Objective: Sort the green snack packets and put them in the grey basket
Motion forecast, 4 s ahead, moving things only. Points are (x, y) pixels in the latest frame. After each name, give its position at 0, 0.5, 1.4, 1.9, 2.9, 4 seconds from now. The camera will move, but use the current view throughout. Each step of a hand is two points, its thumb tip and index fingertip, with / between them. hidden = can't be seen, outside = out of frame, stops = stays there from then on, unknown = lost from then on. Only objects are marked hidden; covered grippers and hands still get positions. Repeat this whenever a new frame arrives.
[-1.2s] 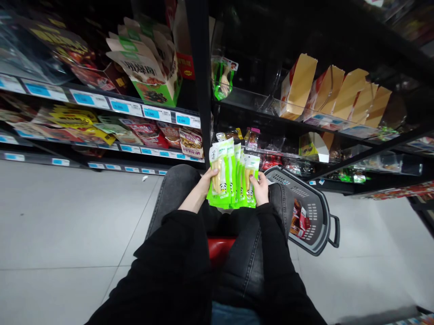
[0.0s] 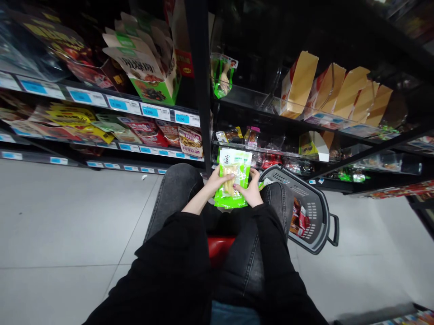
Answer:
bunch of green snack packets: (233, 178) (233, 178) (234, 177) (232, 175) (235, 177) (224, 174)
left hand: (233, 175)/(230, 165) (231, 170)/(230, 161) (225, 166)/(227, 159) (231, 176)/(225, 161) (231, 172)/(227, 160) (217, 166)/(223, 161)
right hand: (234, 186)/(249, 169) (236, 183)/(242, 179) (245, 177)/(248, 181) (254, 174)/(252, 171) (249, 175)/(251, 179) (263, 173)/(260, 171)

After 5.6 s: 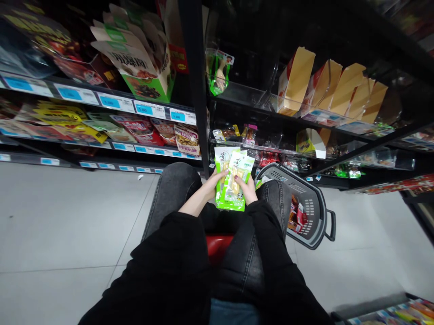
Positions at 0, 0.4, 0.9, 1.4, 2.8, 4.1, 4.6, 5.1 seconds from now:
bunch of green snack packets: (232, 179) (233, 179) (221, 173) (225, 171) (233, 175) stops
left hand: (229, 171)/(228, 164) (228, 174)/(229, 166) (214, 167)/(223, 165) (212, 164)/(220, 163) (227, 170)/(224, 164) (228, 169)/(232, 165) (233, 178)/(232, 164) (226, 167)/(226, 161)
right hand: (235, 177)/(239, 169) (238, 178)/(238, 172) (256, 172)/(255, 168) (252, 173)/(251, 170) (244, 174)/(249, 167) (234, 182)/(241, 174) (234, 180)/(246, 170) (239, 176)/(248, 165)

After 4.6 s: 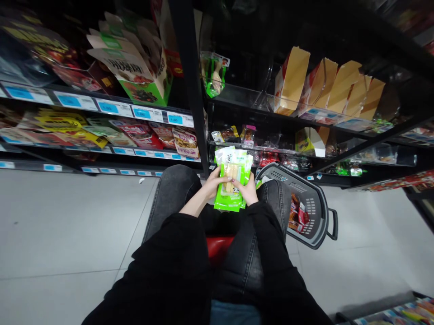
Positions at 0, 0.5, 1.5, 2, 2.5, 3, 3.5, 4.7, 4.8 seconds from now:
left hand: (231, 179)/(231, 165) (224, 168)/(225, 162) (219, 168)/(218, 157) (231, 174)/(228, 164) (226, 173)/(225, 163) (221, 168)/(218, 160) (222, 168)/(219, 159) (226, 173)/(231, 170) (227, 174)/(231, 170)
right hand: (232, 181)/(244, 170) (238, 176)/(246, 166) (245, 175)/(247, 171) (231, 182)/(245, 170) (240, 175)/(247, 167) (253, 171)/(254, 166) (257, 172)/(257, 168) (238, 177)/(237, 172) (237, 177)/(236, 171)

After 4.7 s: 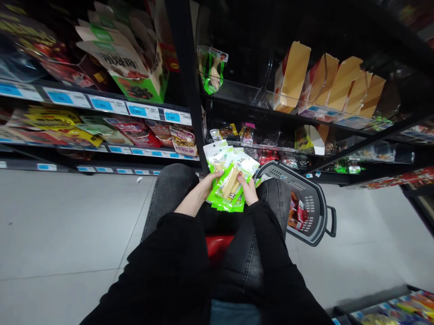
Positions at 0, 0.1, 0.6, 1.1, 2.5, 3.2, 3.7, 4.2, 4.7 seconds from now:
left hand: (225, 173)/(230, 169) (226, 173)/(230, 168) (224, 171)/(232, 171) (217, 167)/(224, 165) (221, 166)/(226, 166) (214, 164)/(222, 162) (220, 167)/(229, 166) (219, 165)/(226, 166) (216, 164)/(222, 163)
right hand: (237, 176)/(236, 171) (237, 176)/(235, 170) (237, 176)/(235, 166) (262, 169)/(258, 165) (237, 175)/(242, 178) (254, 171)/(256, 170) (243, 173)/(238, 173) (231, 178)/(237, 179) (251, 172)/(252, 175)

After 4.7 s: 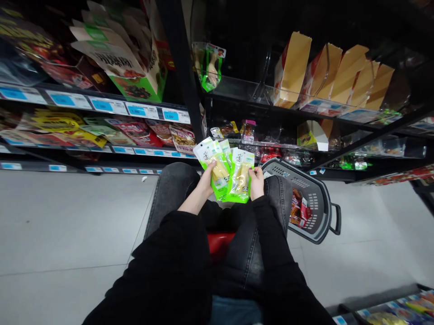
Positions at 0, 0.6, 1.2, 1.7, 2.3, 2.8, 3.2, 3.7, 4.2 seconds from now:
left hand: (216, 162)/(222, 161) (213, 160)/(221, 158) (224, 167)/(230, 166) (218, 162)/(226, 162) (212, 160)/(217, 157) (218, 163)/(225, 162) (226, 166)/(226, 163) (228, 168)/(227, 163) (222, 165)/(221, 161)
right hand: (251, 169)/(252, 173) (253, 169)/(254, 167) (228, 180)/(242, 164) (236, 174)/(241, 162) (255, 170)/(260, 165) (241, 173)/(238, 170) (230, 174)/(244, 161) (238, 170)/(245, 161) (259, 166)/(265, 167)

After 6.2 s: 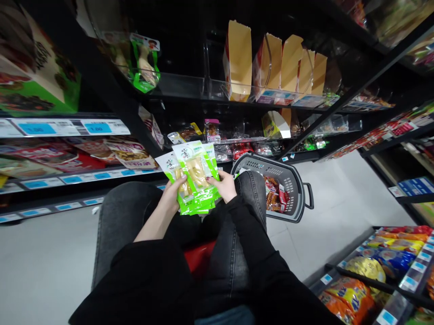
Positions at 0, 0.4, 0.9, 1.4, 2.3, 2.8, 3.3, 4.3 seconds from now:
bunch of green snack packets: (192, 179) (191, 178) (191, 180) (180, 176) (192, 182) (190, 184) (185, 182) (196, 191)
left hand: (187, 177)/(186, 171) (188, 179)/(185, 173) (185, 179)/(184, 173) (176, 180)/(177, 170) (191, 183)/(190, 174) (189, 178)/(188, 174) (178, 177)/(182, 174) (196, 183)/(197, 179)
right hand: (207, 177)/(207, 173) (210, 174)/(208, 171) (210, 175)/(208, 172) (231, 169)/(231, 163) (208, 175)/(211, 168) (219, 173)/(222, 169) (225, 172)/(225, 171) (209, 175)/(212, 171)

